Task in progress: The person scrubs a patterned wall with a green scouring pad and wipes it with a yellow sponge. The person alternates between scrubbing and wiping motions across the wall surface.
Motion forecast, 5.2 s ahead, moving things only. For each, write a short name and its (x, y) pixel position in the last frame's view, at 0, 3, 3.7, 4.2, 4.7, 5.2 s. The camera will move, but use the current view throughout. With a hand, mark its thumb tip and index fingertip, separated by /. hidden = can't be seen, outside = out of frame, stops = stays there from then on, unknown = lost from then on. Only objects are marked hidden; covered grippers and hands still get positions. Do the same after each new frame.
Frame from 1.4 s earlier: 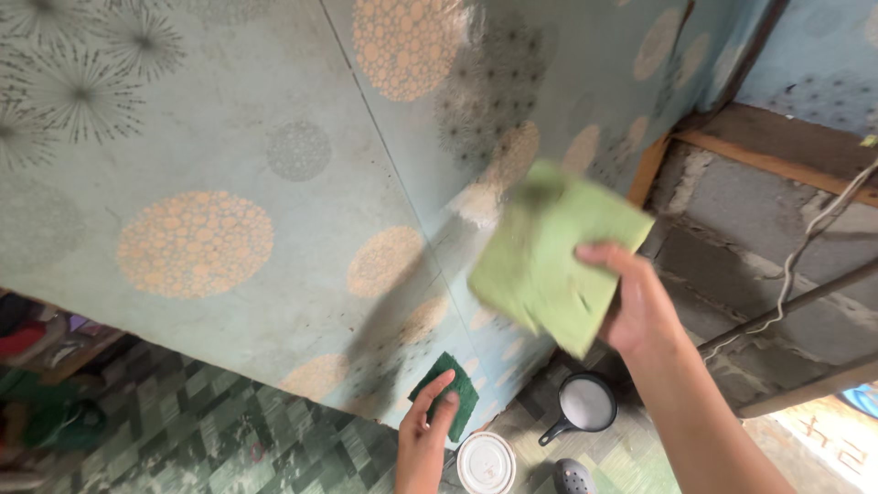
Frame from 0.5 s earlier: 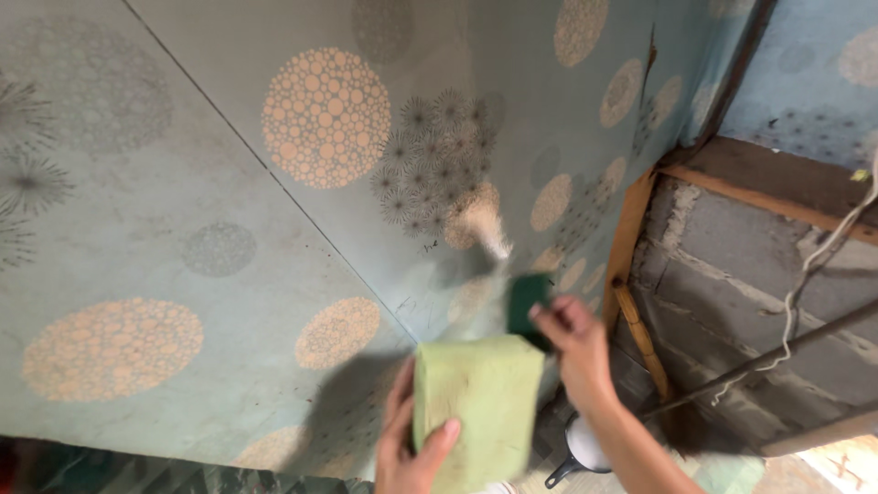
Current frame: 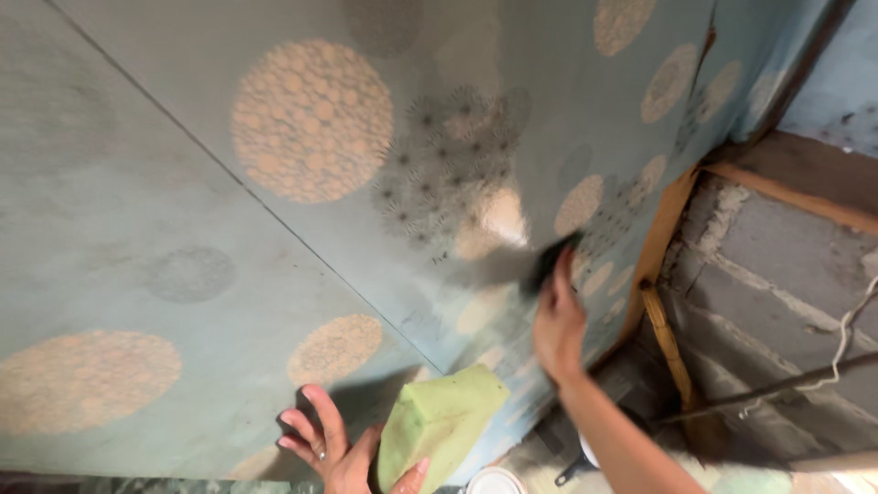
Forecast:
yellow-green sponge: (436, 428) (438, 373) (444, 379) (451, 379) (451, 377) (450, 386)
dark green scouring pad: (551, 263) (640, 145) (590, 182) (597, 170) (537, 203) (404, 182)
left hand: (423, 465)/(390, 423) (417, 384)/(364, 359) (426, 400)/(385, 369) (431, 404)/(391, 370) (436, 404)/(397, 371) (437, 423)/(410, 382)
right hand: (537, 290)/(553, 243) (632, 157)/(651, 126) (577, 212)/(591, 180) (582, 205)/(587, 168) (517, 254)/(524, 211) (386, 247)/(377, 195)

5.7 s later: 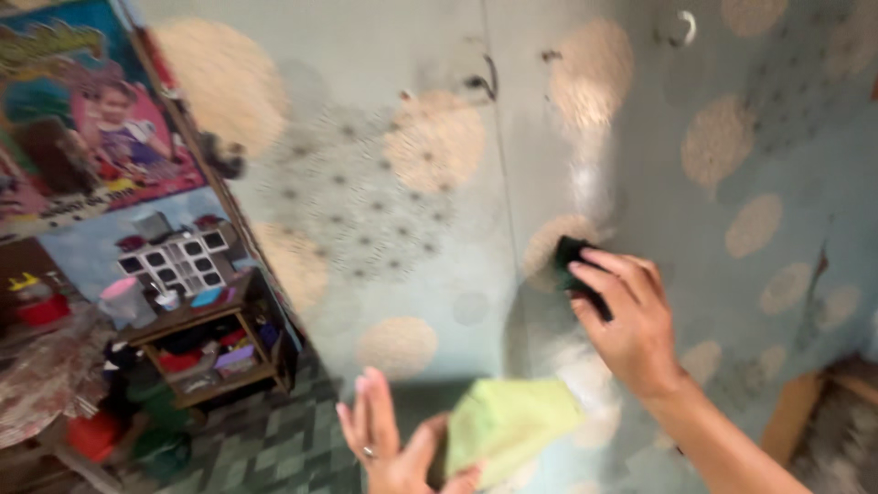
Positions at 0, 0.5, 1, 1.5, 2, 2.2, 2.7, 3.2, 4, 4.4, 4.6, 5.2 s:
yellow-green sponge: (508, 431) (425, 366) (415, 340) (409, 333) (410, 341) (411, 343) (410, 348) (413, 353) (412, 349) (413, 358) (414, 365) (412, 372)
dark green scouring pad: (580, 274) (324, 82) (236, 76) (233, 79) (256, 73) outside outside (199, 41) outside outside outside (232, 95)
left hand: (475, 463)/(443, 420) (398, 381)/(369, 339) (384, 354)/(362, 313) (376, 352)/(354, 314) (375, 358)/(355, 319) (375, 360)/(359, 322) (373, 364)/(358, 325) (379, 367)/(364, 326) (378, 366)/(361, 324) (369, 379)/(357, 341) (369, 387)/(362, 349) (363, 390)/(357, 353)
right hand: (574, 292)/(576, 265) (346, 119)/(310, 74) (299, 118)/(168, 89) (305, 121)/(177, 101) (329, 107)/(194, 80) (307, 74)/(175, 20) (273, 23)/outside (261, 77)/(130, 20) outside (262, 50)/(115, 2) (241, 33)/outside (329, 168)/(195, 143)

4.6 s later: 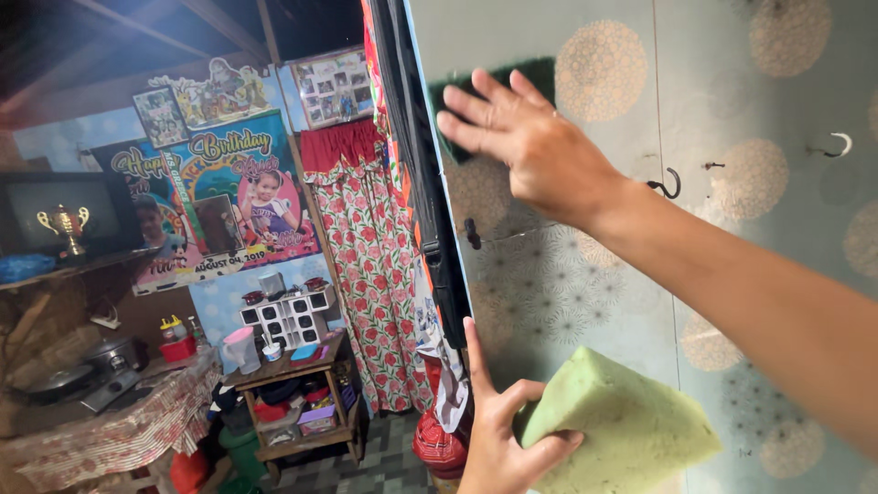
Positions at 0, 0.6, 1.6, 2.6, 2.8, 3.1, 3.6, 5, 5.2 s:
yellow-green sponge: (617, 423) (621, 428) (621, 429) (630, 443) (628, 457) (630, 458) (631, 459) (610, 450) (571, 443)
dark green scouring pad: (494, 107) (502, 191) (512, 180) (557, 176) (557, 221) (602, 140) (619, 180) (612, 220) (603, 223)
left hand: (574, 437)/(560, 402) (575, 438)/(560, 404) (574, 441)/(559, 408) (570, 447)/(560, 418) (567, 455)/(559, 422) (561, 458)/(561, 427) (561, 459)/(563, 428) (542, 462)/(552, 405) (515, 454)/(489, 348)
right hand: (520, 153)/(447, 125) (555, 247)/(474, 222) (509, 224)/(474, 196) (524, 225)/(505, 181) (534, 257)/(521, 209) (563, 184)/(570, 129) (593, 216)/(604, 166) (589, 248)/(588, 200) (563, 263)/(569, 213)

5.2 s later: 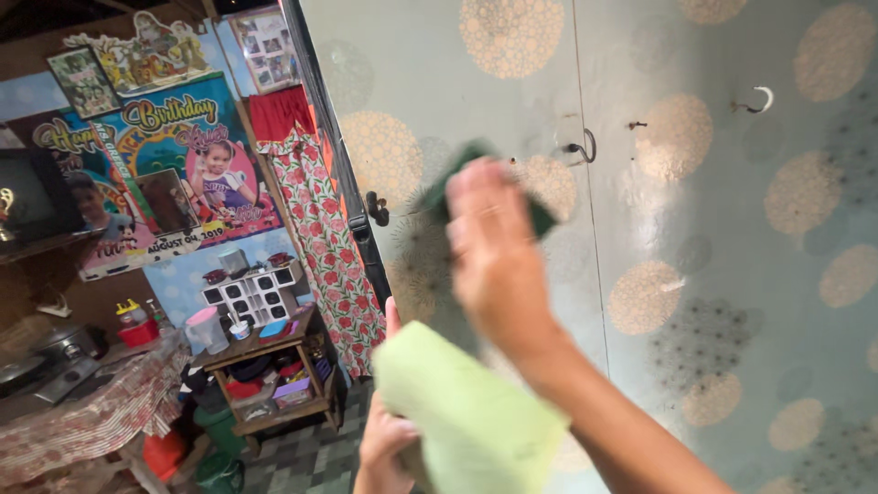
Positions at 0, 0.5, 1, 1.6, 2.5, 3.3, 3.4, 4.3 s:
yellow-green sponge: (469, 414) (419, 415) (414, 420) (424, 420) (429, 425) (451, 437) (454, 435) (470, 418)
dark green scouring pad: (490, 196) (452, 210) (514, 171) (427, 200) (452, 186) (499, 183) (509, 169) (585, 226)
left hand: (407, 431)/(398, 326) (374, 417)/(389, 332) (371, 409)/(389, 337) (372, 418)/(394, 341) (373, 417)/(392, 326) (385, 424)/(379, 314) (384, 421)/(377, 312) (416, 417)/(397, 333)
right hand: (453, 239)/(454, 186) (417, 248)/(417, 216) (484, 179)/(501, 135) (412, 229)/(406, 174) (436, 207)/(424, 161) (490, 215)/(504, 165) (502, 204)/(517, 156) (561, 268)/(561, 216)

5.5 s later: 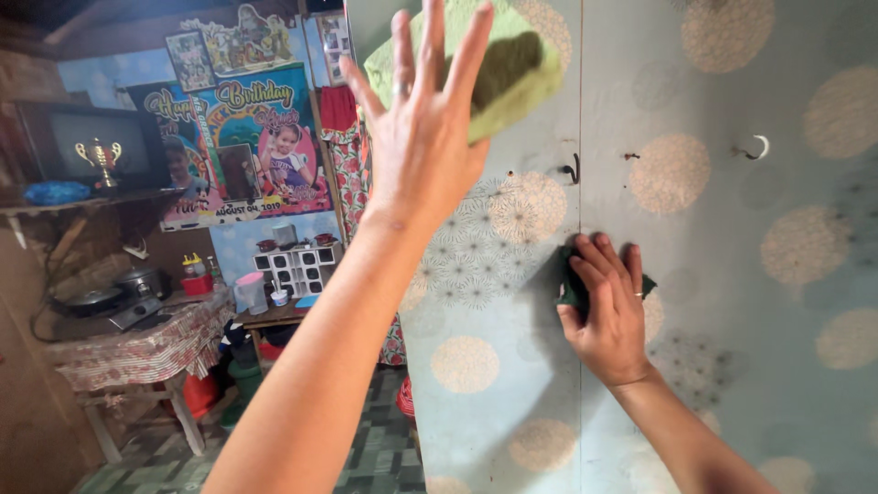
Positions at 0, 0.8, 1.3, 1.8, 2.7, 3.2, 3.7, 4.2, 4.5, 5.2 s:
yellow-green sponge: (473, 69) (512, 257) (550, 66) (527, 70) (545, 78) (517, 100) (441, 237) (506, 404) (518, 399) (416, 66)
dark green scouring pad: (601, 281) (613, 286) (607, 283) (602, 283) (600, 285) (599, 288) (602, 281) (522, 314) (482, 313) (400, 347)
left hand: (473, 137)/(476, 37) (476, 279)/(539, 217) (480, 82)/(565, 63) (535, 173)/(591, 91) (509, 152)/(557, 153) (479, 181)/(513, 179) (428, 306)/(474, 290) (438, 398)/(495, 358) (437, 376)/(482, 342) (359, 355)/(394, 338)
right hand: (558, 295)/(575, 262) (569, 292)/(579, 262) (568, 301)/(578, 263) (567, 302)/(575, 264) (564, 302)/(572, 265) (564, 302)/(571, 265) (575, 299)/(570, 266) (515, 307)/(513, 293) (511, 300)/(495, 285) (460, 85)/(440, 52)

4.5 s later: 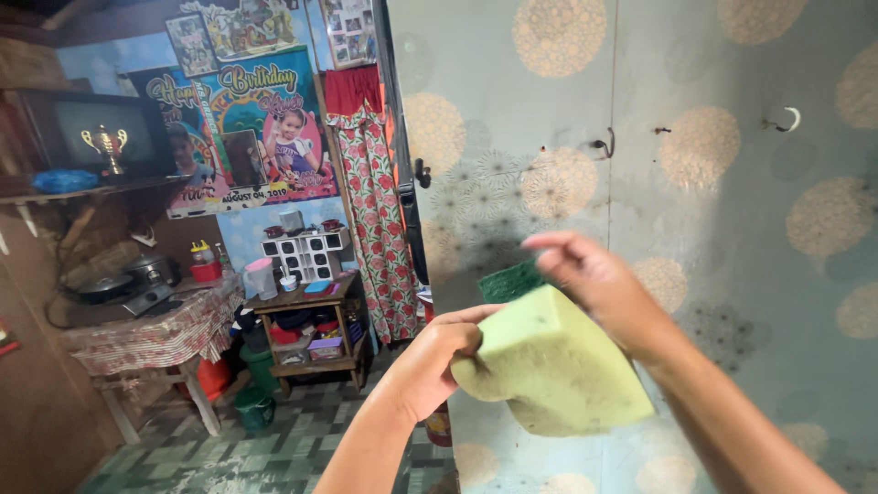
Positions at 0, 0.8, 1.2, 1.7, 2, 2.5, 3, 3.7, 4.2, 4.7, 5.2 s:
yellow-green sponge: (553, 362) (458, 47) (471, 73) (467, 97) (471, 115) (517, 224) (513, 392) (544, 450) (542, 439) (522, 430) (485, 411)
dark green scouring pad: (516, 284) (439, 317) (439, 328) (439, 342) (437, 343) (431, 317) (476, 307) hidden hidden (509, 325) (587, 195)
left hand: (477, 343)/(516, 312) (403, 324)/(431, 310) (404, 333)/(430, 321) (404, 346)/(433, 338) (401, 347)/(432, 339) (425, 353)/(435, 325) (486, 373)/(486, 346) (495, 411)/(515, 405) (502, 390)/(513, 377) (473, 380)/(492, 369) (433, 378)/(452, 362)
right hand: (546, 270)/(527, 258) (499, 65)/(483, 33) (466, 97)/(421, 48) (488, 154)/(445, 160) (491, 170)/(445, 176) (547, 269)/(476, 247) (554, 346)/(522, 305) (698, 132)/(662, 135) (658, 267)/(614, 284) (560, 368)/(529, 356) (600, 246)/(597, 195)

